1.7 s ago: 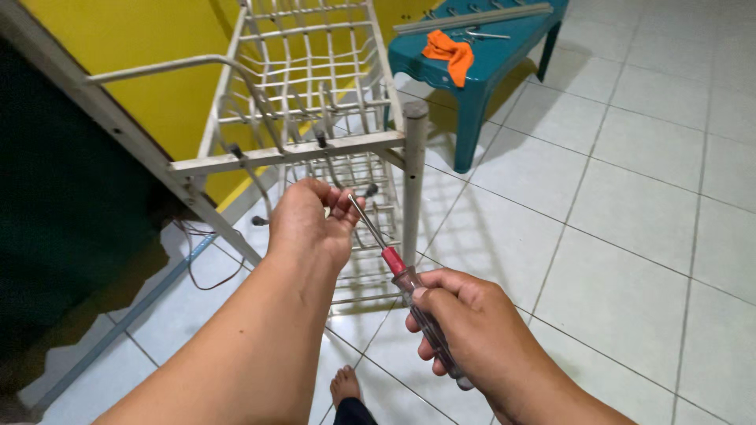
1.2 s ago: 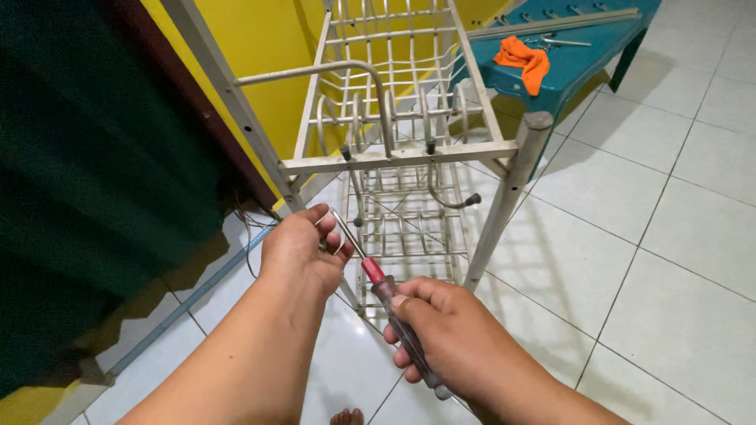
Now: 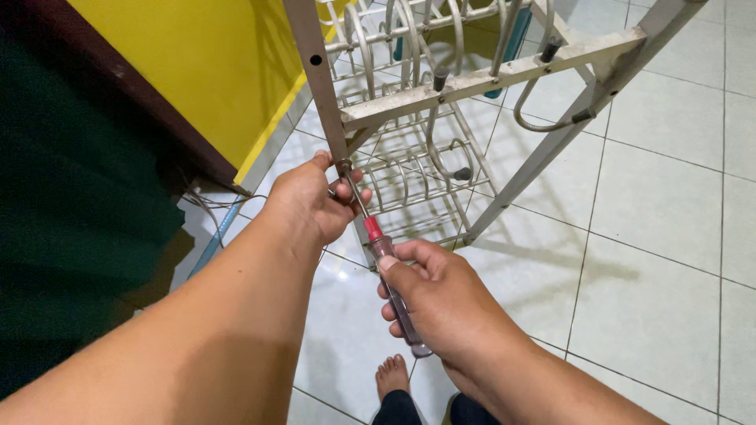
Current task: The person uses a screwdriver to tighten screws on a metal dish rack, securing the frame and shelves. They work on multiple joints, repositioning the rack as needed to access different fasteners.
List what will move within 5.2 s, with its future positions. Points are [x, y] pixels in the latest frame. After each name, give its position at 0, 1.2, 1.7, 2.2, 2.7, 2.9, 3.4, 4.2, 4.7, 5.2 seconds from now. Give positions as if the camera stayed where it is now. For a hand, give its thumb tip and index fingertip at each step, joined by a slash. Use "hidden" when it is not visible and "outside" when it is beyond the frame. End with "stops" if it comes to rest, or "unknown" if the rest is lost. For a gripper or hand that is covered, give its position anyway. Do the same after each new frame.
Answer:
screwdriver with clear handle and red collar: [384, 253] [373, 264] [381, 266] [386, 267] [390, 271] [398, 267] [398, 268] [404, 260] [399, 266] [401, 267]
small bolt with washer: [345, 166] [341, 177] [345, 178] [349, 178] [355, 179] [355, 179] [357, 176] stops
left hand: [322, 157]/[343, 158] [327, 178]/[342, 168] [327, 182]/[344, 166] [339, 145]/[352, 165] [345, 158]/[360, 164] [346, 156]/[361, 162] [350, 156]/[363, 159] [350, 145]/[365, 157] [356, 152]/[368, 160] [346, 153]/[361, 163]
right hand: [380, 254]/[377, 267] [382, 284]/[370, 299] [391, 258]/[380, 296] [377, 271]/[387, 294] [382, 273]/[386, 291] [391, 277]/[411, 275] [394, 261]/[403, 277] [399, 266]/[415, 262] [392, 255]/[392, 274] [390, 261]/[393, 273]

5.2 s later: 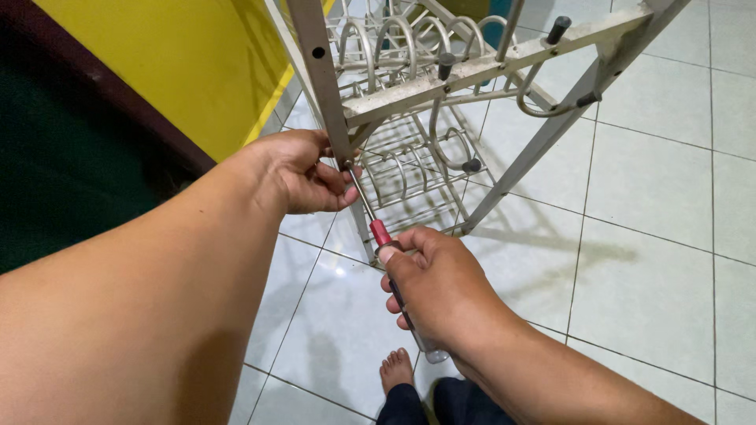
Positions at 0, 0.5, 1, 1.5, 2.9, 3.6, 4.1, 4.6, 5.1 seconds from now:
screwdriver with clear handle and red collar: [389, 256] [390, 263] [395, 271] [403, 266] [408, 254] [403, 242] [398, 274] [409, 254] [395, 276]
small bolt with washer: [347, 163] [346, 172] [354, 177] [355, 180] [362, 174] hidden hidden [358, 168] [360, 170]
left hand: [334, 142]/[349, 152] [335, 149]/[352, 157] [344, 159]/[362, 158] [345, 154]/[361, 163] [353, 153]/[369, 160] [376, 160]/[370, 156] [369, 172]/[358, 163] [357, 175]/[355, 159] [349, 174]/[353, 163]
right hand: [377, 251]/[381, 263] [376, 260]/[385, 270] [381, 242]/[389, 279] [382, 267]/[417, 255] [371, 253]/[406, 254] [383, 248]/[409, 247] [384, 237]/[380, 256] [381, 256]/[405, 247] [383, 254]/[379, 261]

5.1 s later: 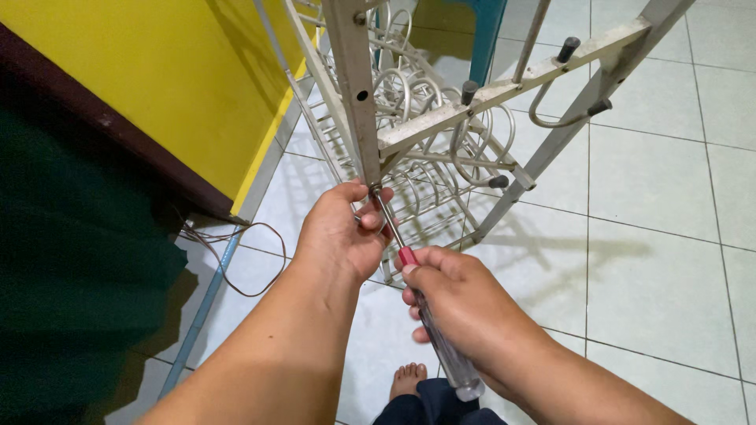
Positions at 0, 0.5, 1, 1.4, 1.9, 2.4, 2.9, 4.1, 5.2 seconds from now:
screwdriver with clear handle and red collar: [419, 289] [417, 265] [435, 271] [426, 270] [412, 286] [415, 289] [421, 266] [423, 263] [436, 249]
white wire plate shelf: [408, 97] [408, 97] [408, 97] [408, 97] [408, 97] [408, 97] [408, 97] [419, 85] [427, 54]
small bolt with washer: [374, 189] [378, 191] [378, 188] [372, 188] [367, 187] [371, 186] [374, 188] [377, 176] [382, 175]
left hand: [363, 192]/[365, 181] [364, 193]/[374, 177] [369, 194]/[368, 177] [368, 195]/[368, 174] [364, 196]/[365, 173] [366, 193]/[364, 174] [367, 194]/[368, 177] [363, 111]/[366, 119] [358, 111]/[363, 113]
right hand: [406, 269]/[402, 276] [408, 267]/[422, 262] [412, 278]/[435, 258] [414, 283]/[431, 265] [405, 266]/[400, 286] [414, 272]/[401, 289] [399, 273]/[419, 273] [408, 264]/[406, 261] [420, 255]/[432, 259]

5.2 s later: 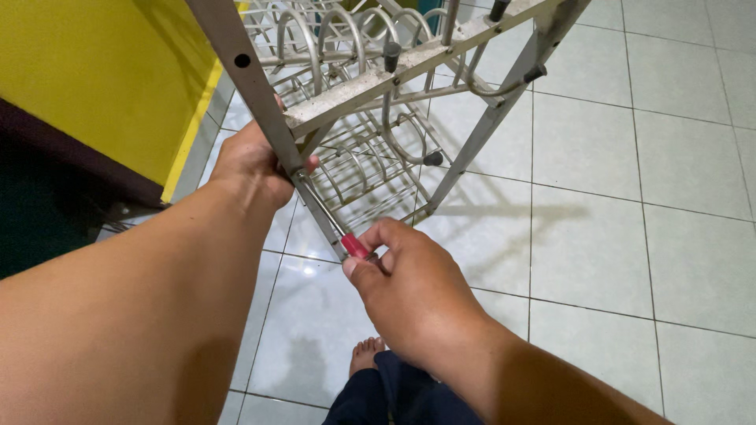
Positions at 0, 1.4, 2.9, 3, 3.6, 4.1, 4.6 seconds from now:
screwdriver with clear handle and red collar: [363, 256] [398, 271] [346, 223] [346, 226] [348, 220] [348, 224] [350, 227]
white wire plate shelf: [337, 35] [340, 38] [329, 74] [330, 75] [330, 80] stops
small bolt with washer: [299, 175] [305, 175] [321, 179] [323, 178] [323, 179] [324, 183] [321, 185]
left hand: [279, 100]/[287, 102] [294, 102]/[302, 108] [300, 93]/[318, 112] [300, 95]/[317, 112] [299, 97]/[320, 114] [297, 106]/[317, 122] [295, 104]/[313, 125]
right hand: [344, 263]/[359, 266] [355, 222]/[357, 251] [337, 173]/[321, 185] [338, 176]/[322, 187] [329, 175]/[324, 183] [329, 183]/[324, 191] [331, 185]/[321, 195]

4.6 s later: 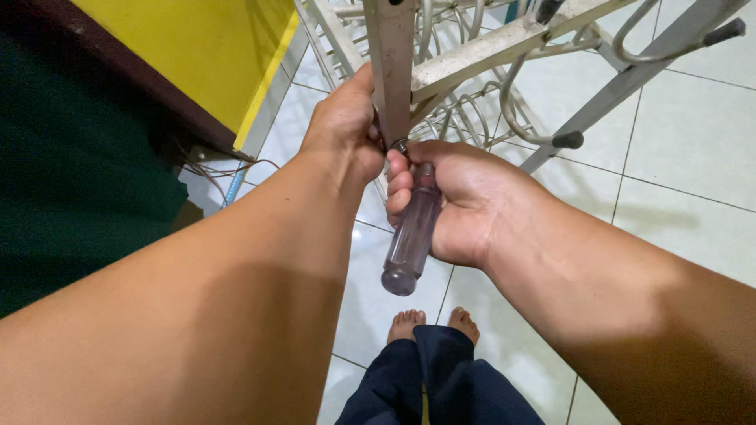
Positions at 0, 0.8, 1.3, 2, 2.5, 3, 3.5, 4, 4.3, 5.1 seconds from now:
white wire plate shelf: [428, 26] [435, 8] stops
left hand: [382, 54]/[396, 79] [389, 38]/[400, 57] [392, 38]/[399, 61] [386, 39]/[391, 63] stops
right hand: [409, 147]/[398, 156] [403, 151]/[393, 157] [417, 127]/[405, 145] [428, 139]/[407, 156] [420, 133]/[403, 151] [417, 138]/[401, 154] [416, 137]/[399, 153] [423, 140]/[399, 154] [406, 140]/[402, 151] [414, 143]/[403, 151]

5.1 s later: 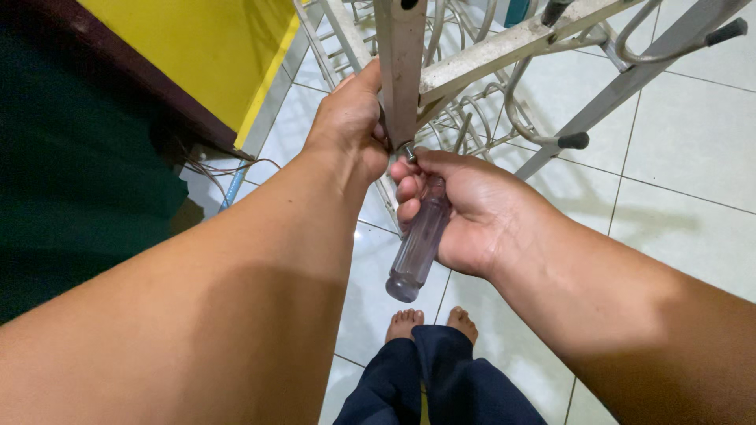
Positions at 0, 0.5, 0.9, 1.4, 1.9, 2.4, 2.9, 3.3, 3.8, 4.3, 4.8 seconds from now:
screwdriver with clear handle and red collar: [435, 201] [450, 208] [460, 217] [466, 224] [510, 229] [577, 176] [594, 90] [607, 60] [619, 34] outside outside
white wire plate shelf: [433, 21] [436, 17] [429, 10] [412, 1] outside outside outside outside outside outside outside
metal dish rack frame: [503, 91] [503, 91] [503, 91] [503, 91] [503, 91] [503, 91] [503, 91] [503, 91] [503, 91] [503, 91] outside
small bolt with washer: [408, 152] [412, 156] [423, 171] [427, 170] [473, 166] [551, 92] [567, 4] outside outside outside outside
left hand: [387, 52]/[394, 70] [391, 44]/[397, 67] [378, 58]/[396, 70] [361, 63]/[375, 75] outside outside outside outside outside outside outside
right hand: [415, 152]/[404, 160] [425, 166]/[416, 168] [435, 178]/[428, 178] [441, 179]/[436, 177] [489, 170]/[483, 171] [573, 98]/[562, 99] [592, 3]/[580, 15] outside outside outside outside

